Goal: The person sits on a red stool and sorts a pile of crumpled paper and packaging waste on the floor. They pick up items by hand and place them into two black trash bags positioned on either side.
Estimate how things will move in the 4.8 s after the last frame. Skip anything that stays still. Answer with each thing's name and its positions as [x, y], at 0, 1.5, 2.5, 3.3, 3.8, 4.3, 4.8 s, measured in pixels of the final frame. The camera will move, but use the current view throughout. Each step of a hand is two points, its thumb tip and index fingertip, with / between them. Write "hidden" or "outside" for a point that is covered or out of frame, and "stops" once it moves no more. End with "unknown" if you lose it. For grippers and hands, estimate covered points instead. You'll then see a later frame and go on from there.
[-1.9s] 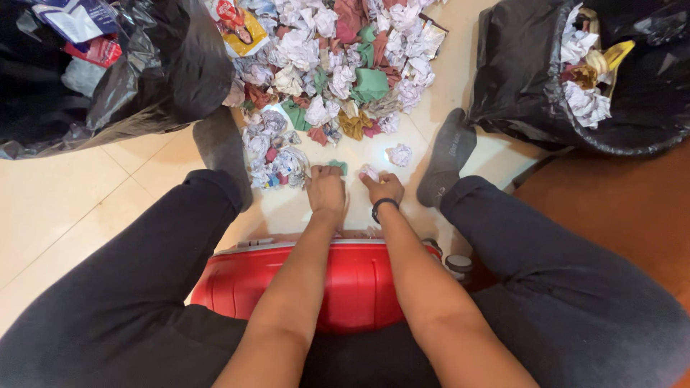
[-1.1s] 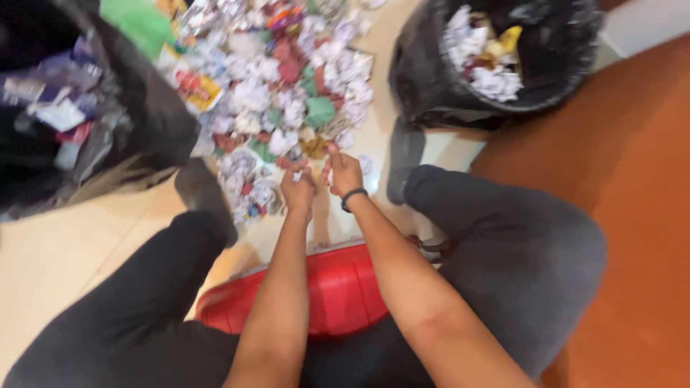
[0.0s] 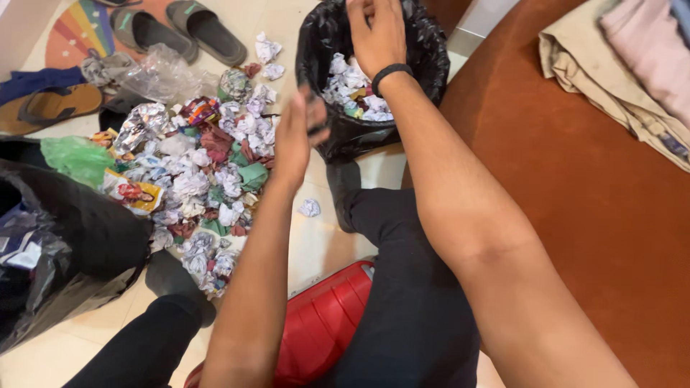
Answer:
white paper ball: [309, 208] hidden hidden [279, 237] [256, 161] hidden hidden
small green paper wad: hidden [267, 252] [257, 250] hidden hidden hidden [335, 89]
dusty red paper wad: [238, 230] [238, 230] [268, 240] [272, 243] [263, 227] [297, 157] [339, 72]
left hand: [295, 105]/[304, 98] [275, 248]/[271, 251] [260, 240]/[246, 237] [249, 237]/[243, 238] [241, 213]/[244, 214] [235, 197]/[252, 214] [300, 55]/[319, 56]
right hand: [351, 2]/[362, 10] [283, 215]/[283, 221] [269, 216]/[280, 208] [259, 223]/[266, 232] [241, 172]/[237, 161] outside/[389, 22] outside

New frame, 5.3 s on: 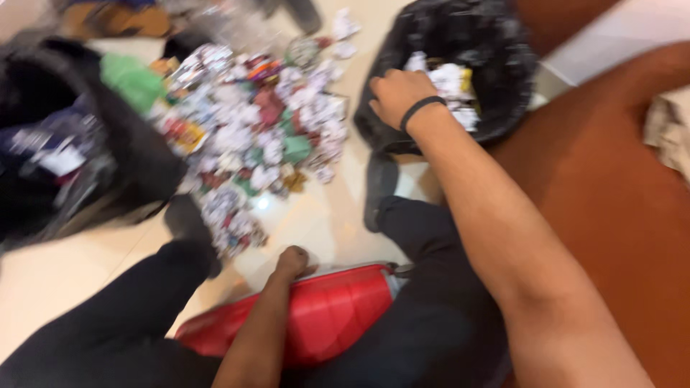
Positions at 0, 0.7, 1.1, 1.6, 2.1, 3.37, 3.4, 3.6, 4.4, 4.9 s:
bluish white crumpled paper: hidden [246, 226] [269, 235] [269, 242] [283, 243] [329, 193] [331, 193] hidden hidden hidden
red and white paper bunch: hidden hidden [282, 217] [302, 218] [309, 220] [422, 121] [426, 117] [455, 91] hidden hidden
left hand: [322, 256]/[309, 261] [246, 235]/[222, 228] [274, 238]/[266, 233] [259, 243]/[256, 233] [276, 242]/[278, 238] [351, 187]/[337, 195] [354, 185]/[339, 193] [338, 162]/[342, 183] [327, 217]/[326, 223] [274, 231]/[268, 233]
right hand: [373, 107]/[381, 98] [282, 244]/[287, 229] [280, 223]/[285, 206] [292, 225]/[317, 205] [303, 231]/[306, 222] [473, 0]/[469, 25] [486, 3]/[479, 27] [514, 13]/[510, 24] [438, 45]/[448, 52] [285, 203]/[288, 193]

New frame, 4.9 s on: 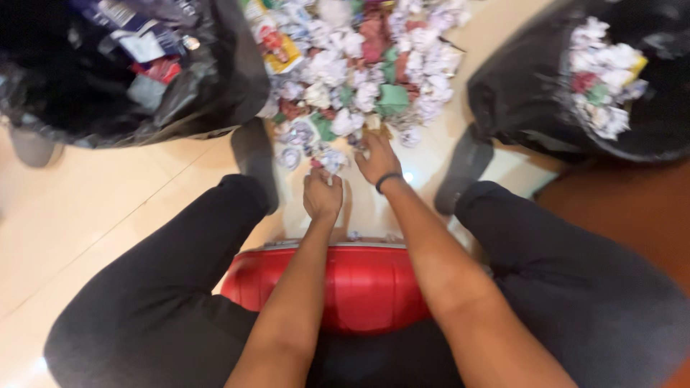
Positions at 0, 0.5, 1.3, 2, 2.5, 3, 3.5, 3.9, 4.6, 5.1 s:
white crumpled paper: [333, 161] [330, 163] [357, 187] [355, 202] [353, 212] [372, 175] [518, 132] outside hidden hidden
ink-marked paper wad: hidden [313, 150] [312, 150] [323, 161] [329, 164] [335, 162] [367, 161] [417, 180] [585, 134] hidden
left hand: [335, 180]/[327, 179] [326, 177]/[325, 171] [322, 144]/[301, 150] [329, 166]/[317, 157] [335, 165]/[326, 158] [341, 160]/[334, 161] [372, 144]/[373, 147] [419, 134]/[423, 171] [612, 58]/[589, 108] [476, 81]/[495, 97]
right hand: [357, 154]/[363, 144] [330, 169]/[333, 155] [351, 198]/[357, 182] [351, 225]/[371, 229] [343, 221]/[351, 212] [372, 159]/[367, 157] [481, 82]/[452, 123] outside outside outside

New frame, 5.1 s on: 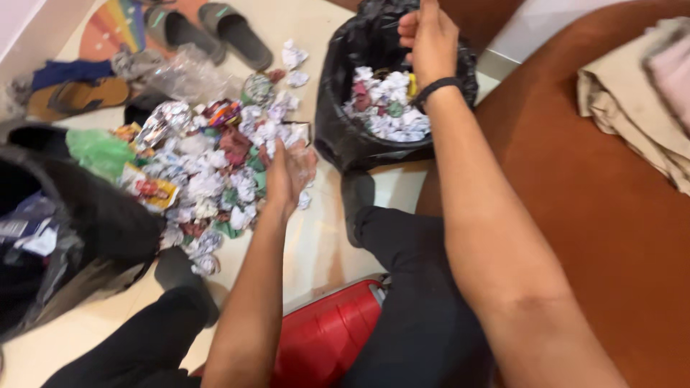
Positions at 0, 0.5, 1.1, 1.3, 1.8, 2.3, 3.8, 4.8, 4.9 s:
bluish white paper ball: [206, 264] [206, 264] [254, 263] [270, 263] [269, 254] [250, 240] hidden hidden hidden
white paper ball: [304, 199] [304, 199] [305, 197] [309, 200] [302, 219] hidden hidden hidden hidden
left hand: [277, 144]/[305, 145] [274, 269]/[273, 268] [245, 270]/[241, 265] [271, 260]/[265, 257] [262, 238]/[268, 238] [210, 215]/[237, 235] [295, 216]/[290, 216] [214, 255]/[190, 261] [218, 255]/[194, 259]
right hand: outside/[407, 24] [255, 176]/[265, 171] [299, 206]/[311, 203] [295, 205]/[312, 197] [293, 223]/[301, 213] [264, 186]/[269, 203] [356, 71]/[371, 73] [259, 192]/[270, 168] [255, 195]/[267, 167]

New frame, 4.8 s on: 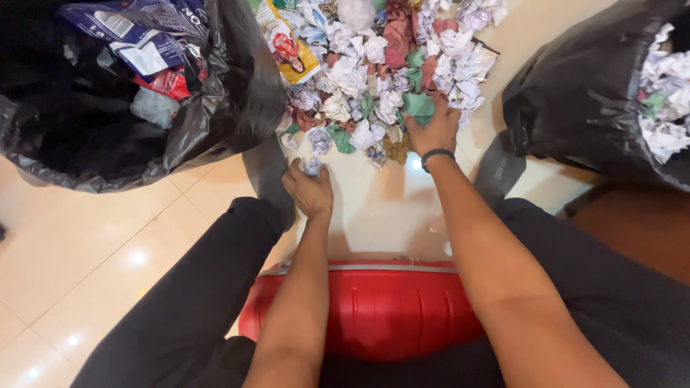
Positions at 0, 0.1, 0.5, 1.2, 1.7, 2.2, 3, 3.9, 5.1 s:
small white paper ball: [312, 166] [314, 166] hidden hidden [380, 160] [505, 166] hidden hidden hidden
large green crumpled paper: [418, 107] [415, 110] [423, 113] [454, 127] [457, 143] [619, 49] outside outside hidden
left hand: [324, 166]/[297, 159] [326, 166]/[299, 158] [306, 168]/[299, 162] [300, 172]/[290, 167] [366, 118]/[382, 136] [518, 127]/[524, 143] outside outside [514, 147]/[441, 122]
right hand: [406, 120]/[435, 98] [399, 121]/[431, 94] [410, 117]/[434, 101] [444, 135]/[458, 111] [486, 127]/[471, 141] outside outside outside [668, 140]/[659, 125]

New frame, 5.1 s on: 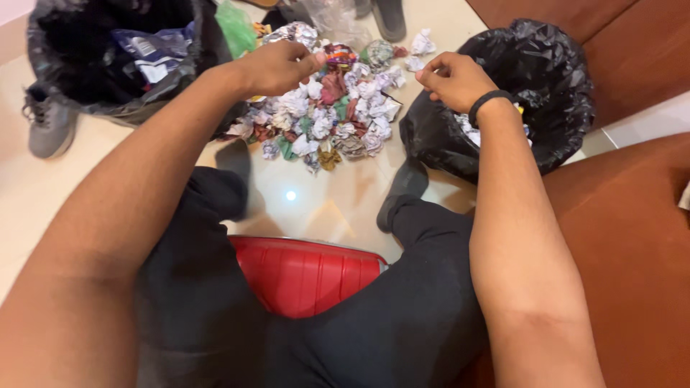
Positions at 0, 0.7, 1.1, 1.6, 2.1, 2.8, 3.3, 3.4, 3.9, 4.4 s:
mustard brown crumpled paper: [328, 158] [328, 158] [336, 157] [344, 168] [368, 133] [514, 68] [532, 96] [542, 90] [528, 103] [516, 114]
white crumpled paper: [305, 145] [305, 145] [305, 147] [305, 145] [313, 116] [443, 31] hidden hidden hidden [478, 60]
left hand: [324, 59]/[306, 67] [296, 113]/[293, 113] [300, 139]/[301, 122] [302, 132]/[303, 118] [306, 100]/[319, 92] [437, 31]/[459, 25] [451, 34]/[456, 44] [467, 35]/[465, 45] [504, 27]/[486, 49] [495, 7]/[489, 44]
right hand: [417, 75]/[426, 78] [377, 114]/[386, 111] [334, 143]/[347, 141] [338, 154]/[349, 156] [370, 123]/[375, 120] [554, 34]/[526, 40] [559, 71]/[560, 60] [592, 57]/[566, 67] [582, 66]/[569, 59] [587, 55]/[571, 70]

